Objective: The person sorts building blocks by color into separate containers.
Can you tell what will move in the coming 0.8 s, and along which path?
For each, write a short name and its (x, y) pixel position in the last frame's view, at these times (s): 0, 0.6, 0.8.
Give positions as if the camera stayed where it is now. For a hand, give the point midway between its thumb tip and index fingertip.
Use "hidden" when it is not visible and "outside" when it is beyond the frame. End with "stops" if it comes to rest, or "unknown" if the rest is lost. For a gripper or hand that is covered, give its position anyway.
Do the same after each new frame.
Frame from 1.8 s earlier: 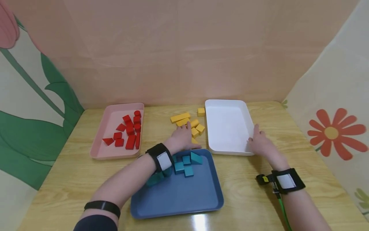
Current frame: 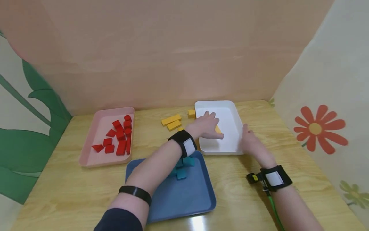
left hand: (229, 130) (229, 121) (223, 118)

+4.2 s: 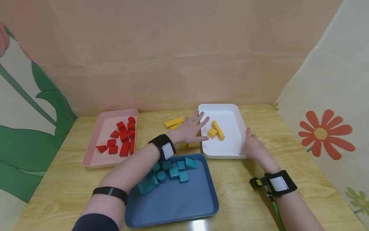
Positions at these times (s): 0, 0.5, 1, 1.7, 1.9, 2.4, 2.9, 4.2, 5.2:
yellow cube: hidden (195, 133) (195, 132) (204, 131) (209, 135) (214, 140) stops
yellow cube: (192, 145) (192, 145) (192, 145) (192, 145) (192, 145) hidden hidden (196, 144) (203, 138)
left hand: (218, 128) (210, 129) (206, 130) (216, 132) (221, 134) (230, 141) (229, 137) (211, 141) (215, 138)

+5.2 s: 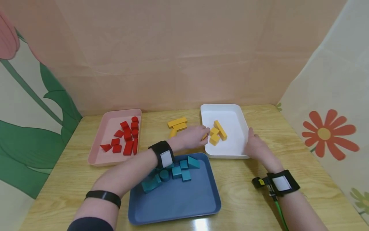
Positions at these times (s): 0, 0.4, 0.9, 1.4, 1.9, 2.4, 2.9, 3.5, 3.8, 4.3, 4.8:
yellow cube: (205, 137) (214, 146) (215, 152) stops
yellow cylinder: (172, 133) (172, 133) (172, 133) (172, 133) hidden hidden hidden (173, 133) (186, 130) (210, 134) (219, 143)
left hand: (217, 138) (225, 144) (233, 144) (223, 138) (204, 133) unknown

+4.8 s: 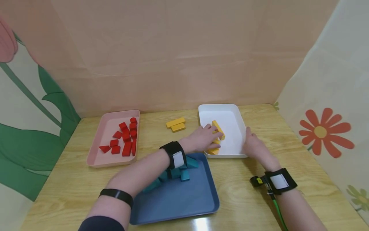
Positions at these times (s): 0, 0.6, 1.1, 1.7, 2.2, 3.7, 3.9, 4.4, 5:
flat yellow rectangular block: (178, 127) (178, 127) (178, 127) (178, 127) (180, 128) (217, 138) (224, 144) (229, 151) (229, 151)
left hand: (231, 141) (222, 132) (209, 128) (195, 127) (195, 131) (229, 142) (235, 145) (240, 143) (224, 131)

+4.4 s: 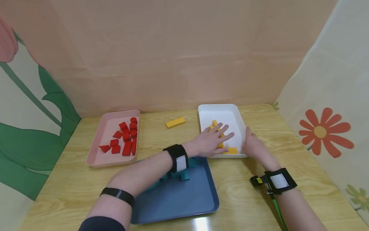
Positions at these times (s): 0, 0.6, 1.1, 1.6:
left hand: (240, 143) (224, 131) (209, 122) (196, 119)

